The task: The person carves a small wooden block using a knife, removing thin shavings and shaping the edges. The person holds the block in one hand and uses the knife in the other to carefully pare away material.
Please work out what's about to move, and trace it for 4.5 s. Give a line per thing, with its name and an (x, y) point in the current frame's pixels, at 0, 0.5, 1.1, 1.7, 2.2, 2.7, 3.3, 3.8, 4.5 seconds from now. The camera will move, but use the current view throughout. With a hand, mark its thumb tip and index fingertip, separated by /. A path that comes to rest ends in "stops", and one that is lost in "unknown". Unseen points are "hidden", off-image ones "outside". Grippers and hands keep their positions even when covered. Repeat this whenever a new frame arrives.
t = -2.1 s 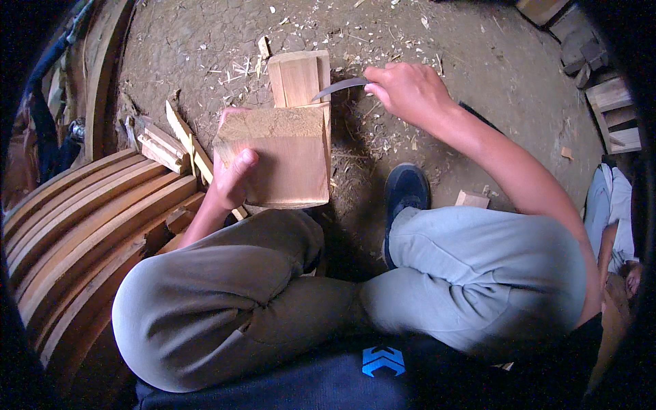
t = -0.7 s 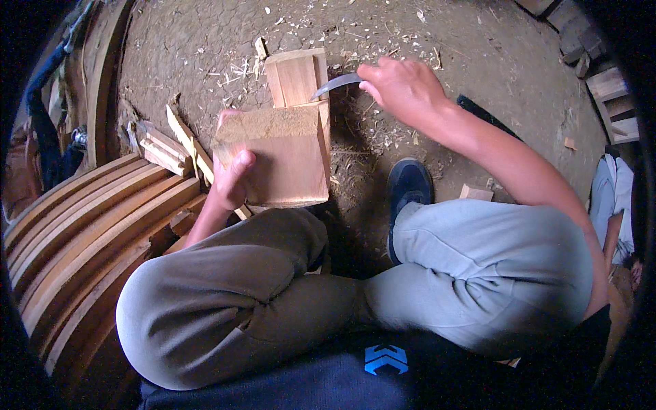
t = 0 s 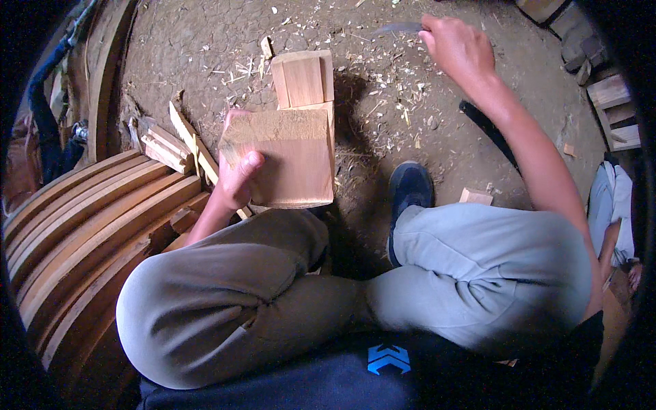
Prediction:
curved carving knife: (410, 27) (362, 75) (354, 78) (358, 79) (357, 85) (371, 84) (356, 80) (370, 54) (353, 75)
left hand: (260, 157)/(254, 118) (259, 151)/(255, 114) (256, 149)/(252, 112) (261, 152)/(258, 114) (257, 147)/(256, 110) (256, 139)/(258, 108) (255, 144)/(254, 110) (255, 140)/(254, 110) (260, 147)/(259, 114)
right hand: (426, 31)/(432, 26) (384, 75)/(392, 73) (376, 83)/(382, 79) (380, 84)/(388, 84) (379, 95)/(383, 93) (394, 86)/(402, 85) (377, 87)/(377, 78) (397, 54)/(398, 48) (378, 77)/(385, 78)

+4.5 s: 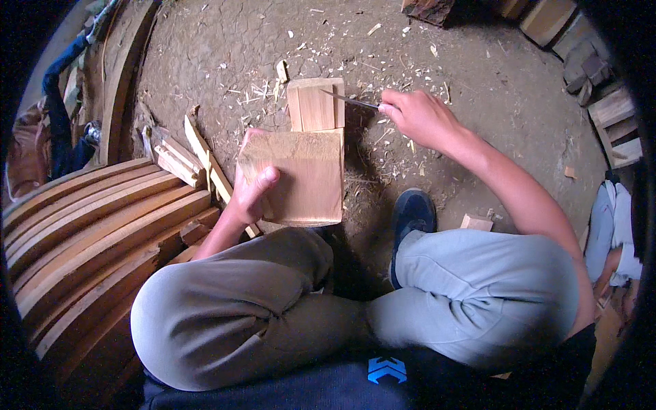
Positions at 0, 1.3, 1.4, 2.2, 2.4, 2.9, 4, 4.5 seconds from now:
left hand: (276, 171)/(275, 139) (271, 162)/(269, 132) (270, 153)/(268, 127) (265, 158)/(268, 130) (273, 160)/(273, 130) (270, 163)/(271, 133) stops
right hand: (387, 107)/(393, 108) (384, 120)/(391, 118) (387, 124)/(391, 121) (391, 114)/(398, 108) (383, 115)/(390, 110) (377, 115)/(382, 110) (392, 99)/(398, 96) (389, 109)/(397, 108)

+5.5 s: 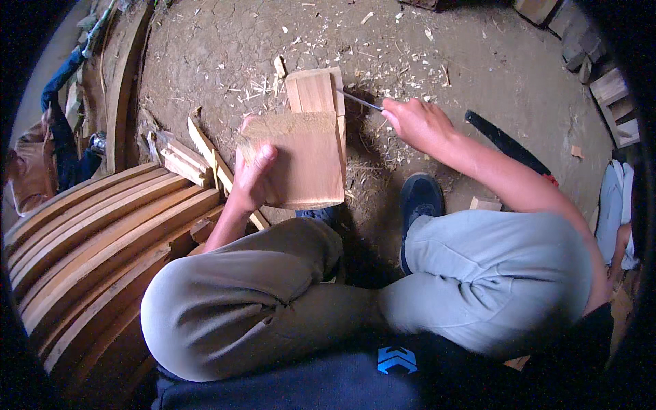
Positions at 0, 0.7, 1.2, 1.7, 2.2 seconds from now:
curved carving knife: (369, 104) (373, 99) (366, 93) (407, 43) (384, 79)
right hand: (388, 111)/(394, 109) (398, 102)/(403, 95) (386, 99)/(392, 92) (424, 50)/(428, 43) (405, 80)/(411, 77)

